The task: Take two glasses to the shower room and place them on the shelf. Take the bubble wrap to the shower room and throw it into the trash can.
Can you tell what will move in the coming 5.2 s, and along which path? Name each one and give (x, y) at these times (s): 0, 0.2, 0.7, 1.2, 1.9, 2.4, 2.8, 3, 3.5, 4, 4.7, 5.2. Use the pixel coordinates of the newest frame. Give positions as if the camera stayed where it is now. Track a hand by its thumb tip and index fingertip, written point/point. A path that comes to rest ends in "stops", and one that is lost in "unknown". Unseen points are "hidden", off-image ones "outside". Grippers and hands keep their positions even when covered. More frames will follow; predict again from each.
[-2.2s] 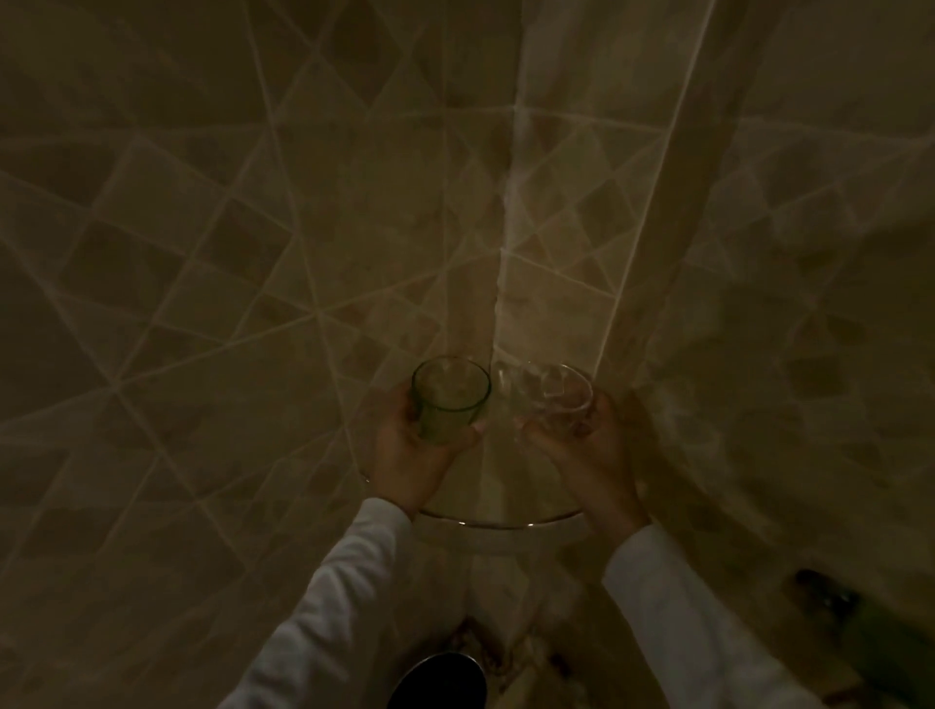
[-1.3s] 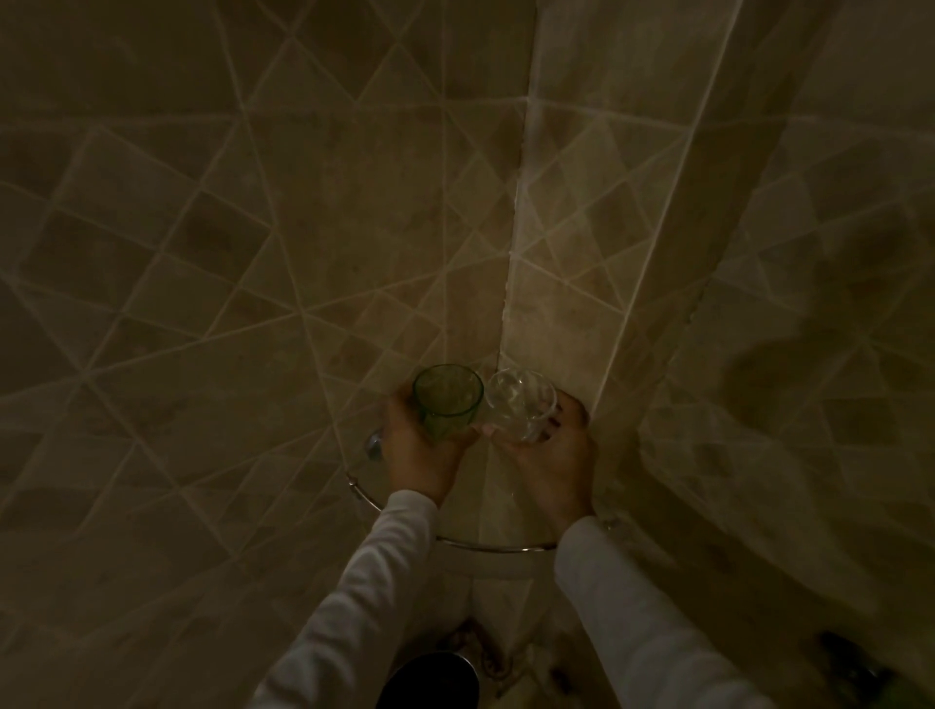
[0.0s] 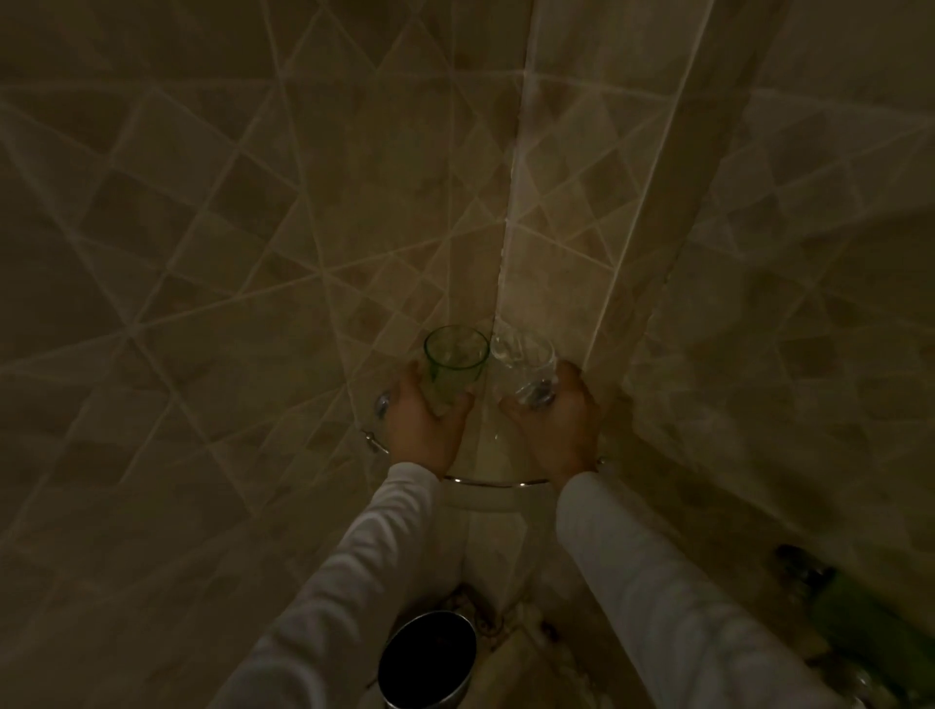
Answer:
left hand: (473, 387)/(421, 363) (468, 417)/(413, 378) (496, 654)/(397, 562) outside unknown
right hand: (495, 395)/(536, 376) (506, 406)/(576, 348) (551, 611)/(589, 494) outside unknown

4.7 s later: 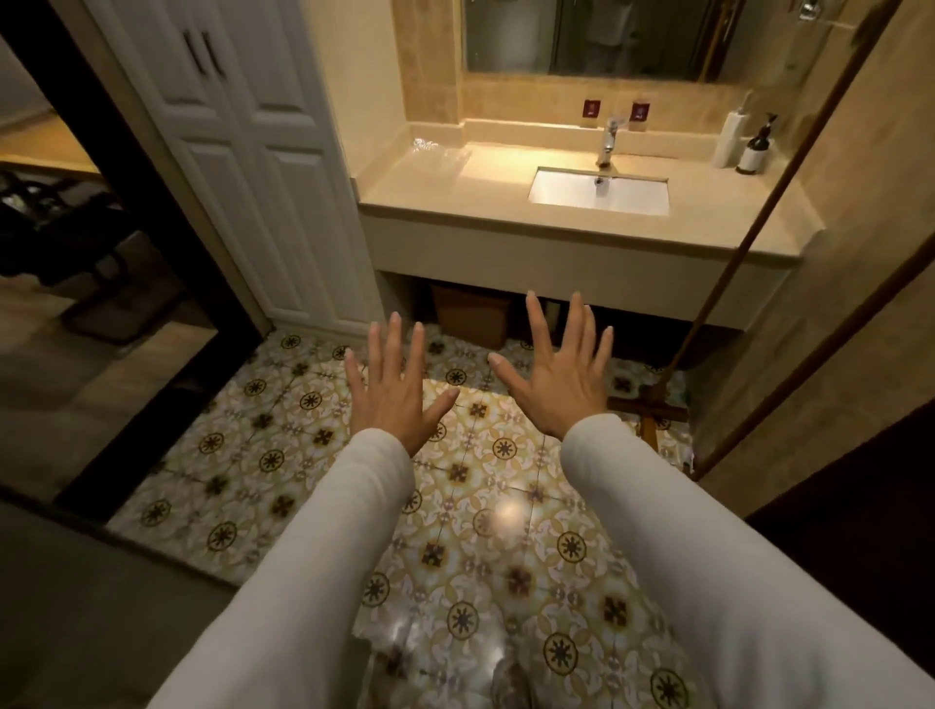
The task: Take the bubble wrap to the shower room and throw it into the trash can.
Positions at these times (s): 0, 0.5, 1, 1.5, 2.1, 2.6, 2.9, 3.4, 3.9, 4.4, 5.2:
clear bubble wrap sheet: (425, 162) (425, 162) (425, 162) (425, 162) (425, 162) (425, 162) (425, 162) (433, 162) (441, 130) (443, 102) (432, 92)
left hand: (455, 385)/(414, 326) (437, 273)/(402, 233) (413, 165)/(387, 137) (427, 134)/(406, 111) (415, 125)/(396, 111) (412, 133)/(406, 130) (414, 149)/(404, 148) (419, 148)/(416, 151) (417, 123)/(416, 124) (416, 87)/(417, 92) (423, 62)/(424, 64)
right hand: (500, 352)/(538, 297) (462, 249)/(487, 210) (433, 159)/(454, 131) (447, 119)/(463, 100) (441, 114)/(456, 101) (446, 133)/(466, 127) (455, 145)/(478, 144) (459, 150)/(463, 156) (472, 119)/(472, 123) (470, 110)/(469, 115) (456, 122)/(458, 124)

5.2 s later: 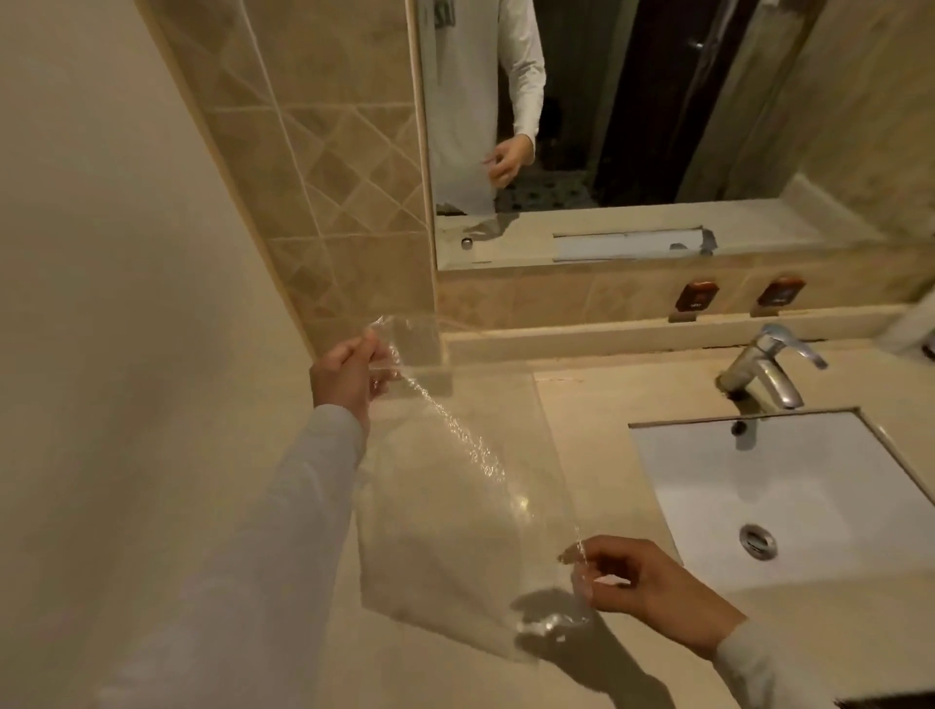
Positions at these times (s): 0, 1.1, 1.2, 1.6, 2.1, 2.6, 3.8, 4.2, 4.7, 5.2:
clear bubble wrap sheet: (460, 490) (780, 566) (859, 603) outside hidden hidden hidden hidden hidden hidden
left hand: (374, 336)/(380, 346) (719, 476)/(697, 472) (773, 499)/(760, 493) outside unknown
right hand: (572, 590)/(562, 563) outside outside outside unknown

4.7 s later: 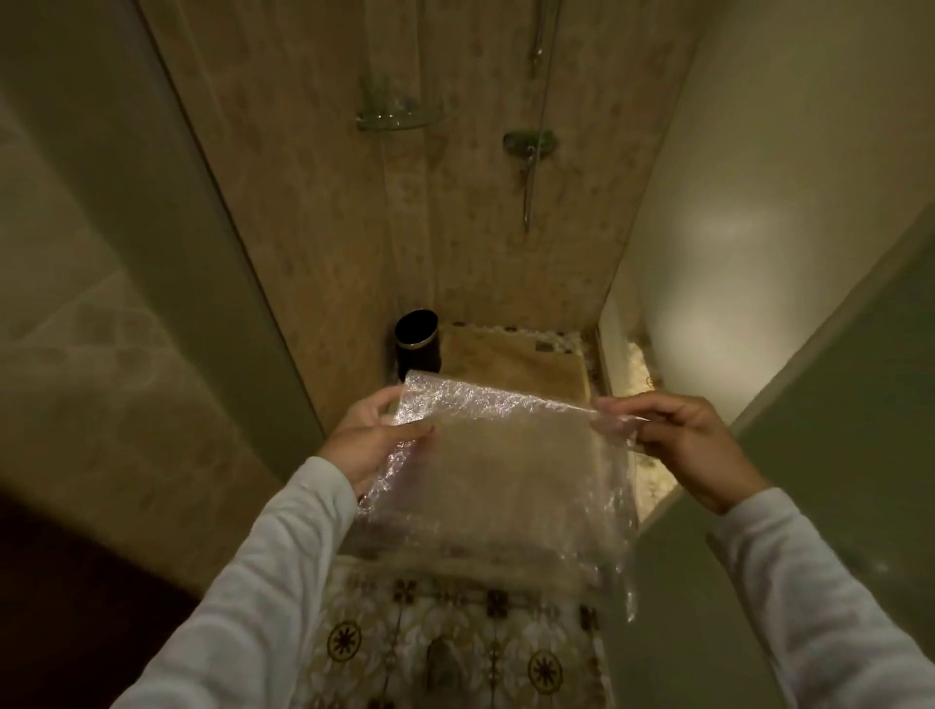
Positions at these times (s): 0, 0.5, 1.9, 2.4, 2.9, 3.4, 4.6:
clear bubble wrap sheet: (504, 475) (435, 325) (585, 174) (561, 145) (530, 133) (486, 142) (459, 173)
left hand: (437, 430)/(424, 396) (443, 278)/(445, 275) (544, 176)/(544, 180) (527, 142)/(525, 140) (493, 130)/(497, 124) (459, 141)/(447, 130) (463, 188)/(453, 173)
right hand: (632, 432)/(611, 412) (448, 293)/(452, 303) (624, 178)/(617, 176) (597, 145)/(589, 146) (568, 131)/(561, 122) (509, 120)/(494, 123) (444, 160)/(438, 166)

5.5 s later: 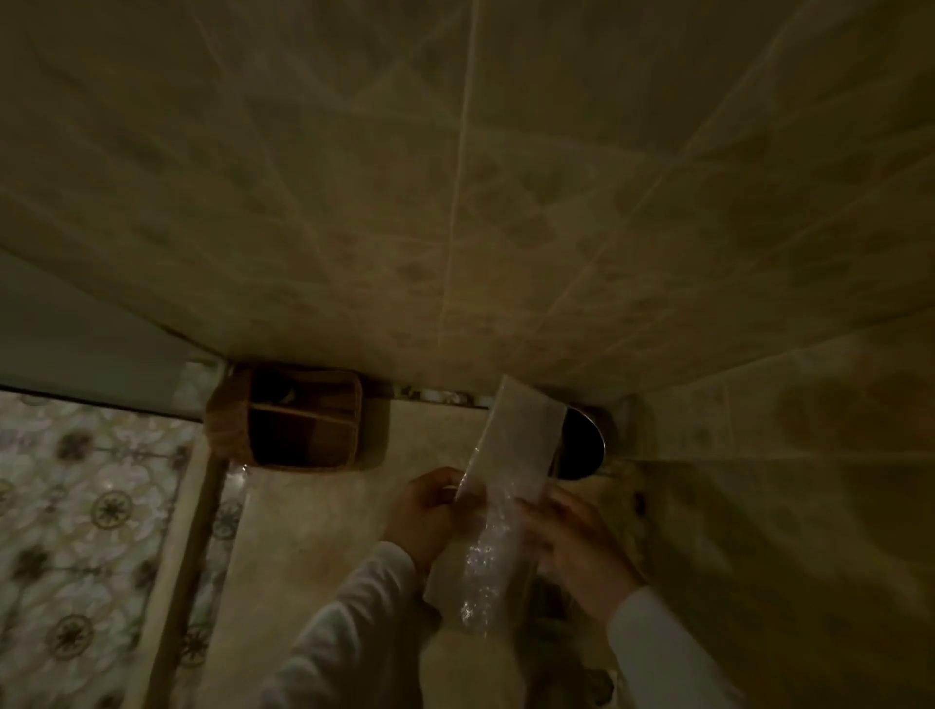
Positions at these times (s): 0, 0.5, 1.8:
clear bubble wrap sheet: (500, 504) (562, 494) hidden
left hand: (480, 507)/(480, 501) (532, 454)/(539, 453) (539, 443)/(535, 436)
right hand: (512, 507)/(509, 485) (581, 474)/(578, 475) (562, 445)/(562, 445)

